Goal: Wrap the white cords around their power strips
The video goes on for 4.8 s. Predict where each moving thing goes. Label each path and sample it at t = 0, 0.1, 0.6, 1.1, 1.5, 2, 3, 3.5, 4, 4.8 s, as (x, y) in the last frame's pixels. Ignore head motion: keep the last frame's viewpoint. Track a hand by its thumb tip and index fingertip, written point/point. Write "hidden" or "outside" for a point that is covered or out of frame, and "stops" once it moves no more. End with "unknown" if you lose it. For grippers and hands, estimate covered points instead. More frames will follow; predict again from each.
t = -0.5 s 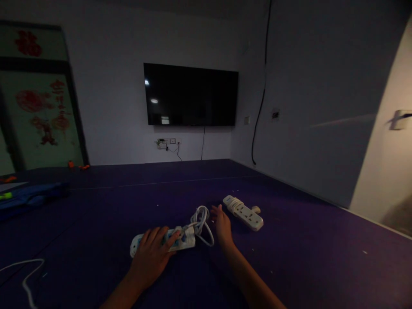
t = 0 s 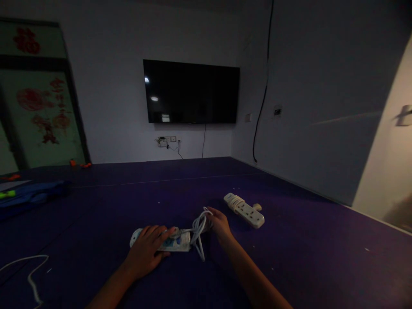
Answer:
white power strip with blue sockets and white cord: (161, 240) (157, 238) (151, 239) (155, 241) (154, 239) (150, 239) stops
left hand: (165, 250)/(175, 229) (162, 246)/(170, 223) (157, 244)/(161, 218) (172, 235)/(172, 226) (184, 239)/(185, 224) (181, 238)/(183, 229) (180, 242)/(187, 234) (180, 237)/(180, 228) (193, 252)/(181, 232) (189, 246)/(183, 227)
right hand: (206, 212)/(205, 208) (206, 211)/(207, 206) (208, 208)/(210, 202) (202, 211)/(203, 203) (191, 227)/(186, 213) (190, 227)/(193, 206) (204, 212)/(201, 208) (199, 213)/(197, 209) (200, 215)/(200, 219) (204, 212)/(202, 214)

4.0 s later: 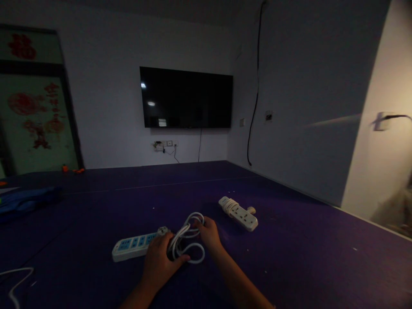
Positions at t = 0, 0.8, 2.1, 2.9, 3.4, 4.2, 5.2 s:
left hand: (187, 257)/(175, 237) (183, 251)/(177, 232) (188, 256)/(192, 234) (184, 255)/(181, 231) (179, 248)/(179, 231) (169, 238)/(172, 233) (158, 231)/(165, 235)
right hand: (195, 219)/(194, 223) (198, 216)/(196, 218) (194, 228)/(184, 215) (197, 214)/(198, 217) (211, 207)/(209, 211) (196, 217)/(194, 215) (193, 224)/(195, 237)

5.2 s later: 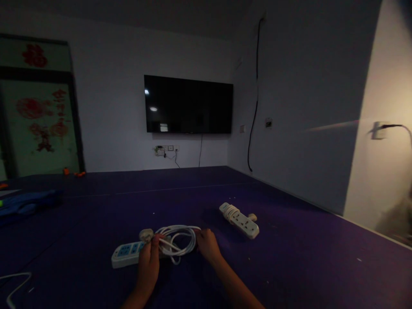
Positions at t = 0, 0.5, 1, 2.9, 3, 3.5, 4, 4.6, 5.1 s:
white power strip with blue sockets and white cord: (143, 251) (144, 251) (144, 250) (143, 250) (143, 250) (144, 251) (143, 252) (134, 257) (108, 263)
left hand: (158, 237)/(165, 242) (165, 240)/(166, 233) (173, 251)/(175, 238) (162, 238)/(163, 232) (165, 240)/(164, 231) (172, 253)/(173, 230) (176, 255)/(171, 227) (154, 245)/(159, 232) (140, 243)/(145, 227)
right hand: (193, 230)/(195, 244) (192, 225)/(192, 233) (181, 236)/(178, 240) unknown

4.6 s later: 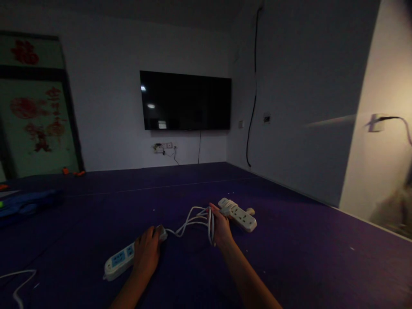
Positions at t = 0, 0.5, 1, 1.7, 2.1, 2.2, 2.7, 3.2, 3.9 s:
white power strip with blue sockets and white cord: (135, 252) (111, 259) (110, 259) (110, 259) (110, 259) (110, 259) (108, 259) (92, 259) (87, 260)
left hand: (155, 240)/(160, 228) (141, 238)/(145, 223) (160, 240)/(165, 224) (161, 241)/(165, 224) (160, 242)/(166, 226) (161, 242)/(167, 226) (163, 232)/(162, 231) (117, 228)/(121, 238) (135, 226)/(124, 219)
right hand: (211, 209)/(211, 205) (204, 215)/(203, 206) (197, 219)/(197, 213) (213, 215)/(210, 215) unknown

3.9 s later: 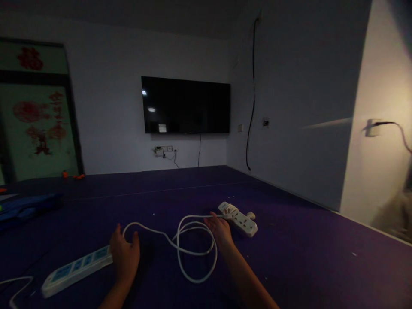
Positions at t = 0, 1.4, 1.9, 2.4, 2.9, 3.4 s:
right hand: (211, 214)/(212, 215) (248, 194)/(244, 199) unknown

